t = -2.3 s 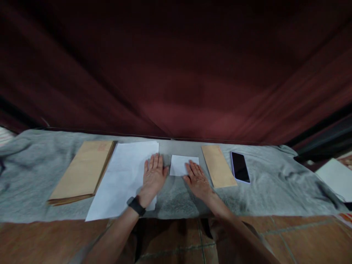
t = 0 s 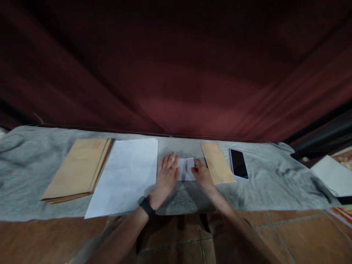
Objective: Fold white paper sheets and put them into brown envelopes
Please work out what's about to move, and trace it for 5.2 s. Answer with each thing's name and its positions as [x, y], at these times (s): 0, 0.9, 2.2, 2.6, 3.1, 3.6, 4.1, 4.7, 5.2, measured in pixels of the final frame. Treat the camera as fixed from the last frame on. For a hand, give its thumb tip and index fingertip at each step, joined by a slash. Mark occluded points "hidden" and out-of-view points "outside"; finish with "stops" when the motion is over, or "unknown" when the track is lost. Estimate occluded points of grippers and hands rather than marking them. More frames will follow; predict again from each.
left hand: [176, 169]/[177, 157] [181, 177]/[185, 163] [183, 181]/[182, 167] [182, 183]/[179, 168] [184, 186]/[174, 168] [182, 185]/[174, 168] [176, 176]/[175, 163] [177, 171]/[174, 158] [176, 170]/[176, 159]
right hand: [194, 168]/[192, 161] [178, 170]/[176, 160] [186, 171]/[188, 161] [185, 174]/[185, 163] [189, 174]/[192, 161] [183, 175]/[182, 163] [185, 174]/[187, 162] [188, 171]/[192, 160] [181, 172]/[181, 161]

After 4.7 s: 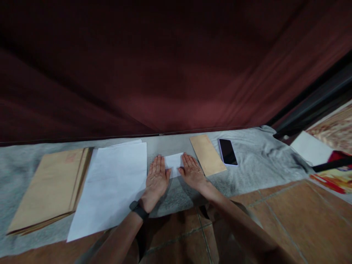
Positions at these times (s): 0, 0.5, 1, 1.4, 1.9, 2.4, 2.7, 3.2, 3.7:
left hand: [168, 170]/[163, 158] [167, 170]/[166, 158] [173, 175]/[172, 162] [171, 177]/[174, 167] [171, 177]/[173, 166] [172, 176]/[172, 163] [174, 177]/[173, 163] [175, 177]/[174, 164] [168, 175]/[167, 161]
right hand: [180, 168]/[182, 157] [172, 170]/[172, 159] [176, 167]/[176, 156] [179, 166]/[180, 155] [179, 165]/[181, 155] [174, 169]/[173, 158] [177, 168]/[176, 157] [180, 164]/[179, 155] [172, 170]/[172, 158]

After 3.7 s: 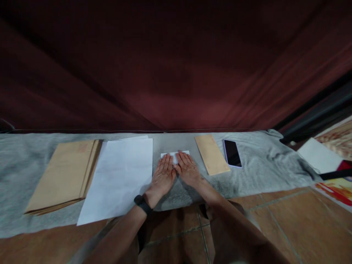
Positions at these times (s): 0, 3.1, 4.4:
brown envelope: [63, 174] [153, 150] [153, 174]
left hand: [172, 171]/[172, 158] [158, 163]/[152, 162] [158, 191]/[159, 159]
right hand: [176, 166]/[177, 155] [174, 158]/[171, 158] unknown

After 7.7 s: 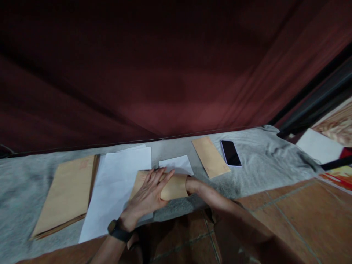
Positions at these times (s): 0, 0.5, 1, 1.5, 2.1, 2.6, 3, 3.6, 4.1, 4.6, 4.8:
folded white paper: [175, 168] [175, 168] [175, 170] [178, 157] [176, 162] [175, 163] [174, 164] [175, 163] stops
brown envelope: [159, 188] [147, 178] [136, 179] [135, 177] [133, 177] [136, 176] [143, 175] [147, 175] [151, 175] stops
left hand: [163, 197]/[173, 172] [155, 185]/[153, 162] [145, 182]/[141, 159] [145, 182]/[140, 159] [145, 180]/[139, 157] [149, 181]/[143, 158] [155, 183]/[148, 159] unknown

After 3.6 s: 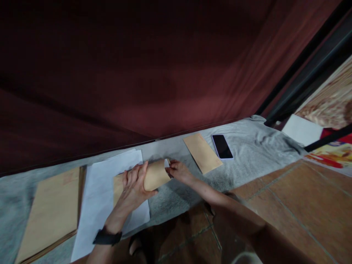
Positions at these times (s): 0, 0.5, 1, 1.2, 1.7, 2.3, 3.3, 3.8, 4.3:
folded white paper: [167, 164] [167, 164] [167, 162] [168, 163] [174, 163] [175, 160] hidden hidden hidden
brown envelope: [139, 181] [143, 180] [142, 178] [142, 178] [150, 166] [150, 162] [151, 160] [164, 162] [168, 170]
right hand: [165, 170]/[169, 177] [166, 170]/[166, 173] [169, 170]/[168, 163] [168, 170]/[168, 159] [172, 167]/[171, 165] [170, 166]/[170, 164] [174, 166]/[172, 164] unknown

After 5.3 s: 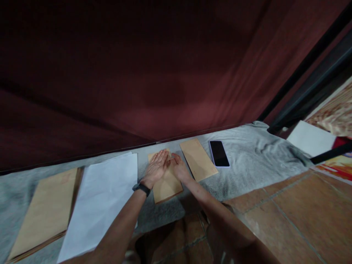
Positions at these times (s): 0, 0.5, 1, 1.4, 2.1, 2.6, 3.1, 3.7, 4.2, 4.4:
left hand: [169, 162]/[170, 154] [174, 178]/[175, 169] [178, 197]/[181, 181] [176, 200]/[185, 192] [181, 202]/[183, 188] [186, 214]/[185, 194] [186, 221]/[188, 195] [185, 225]/[189, 200] [150, 181]/[151, 174] [149, 180]/[146, 175]
right hand: [171, 159]/[168, 154] [171, 156]/[169, 155] [172, 157]/[169, 159] [171, 165]/[166, 163] [164, 177]/[158, 170] [160, 183]/[153, 176] [157, 170]/[154, 161] [159, 189]/[152, 180] [169, 175]/[163, 173] [170, 180]/[161, 176]

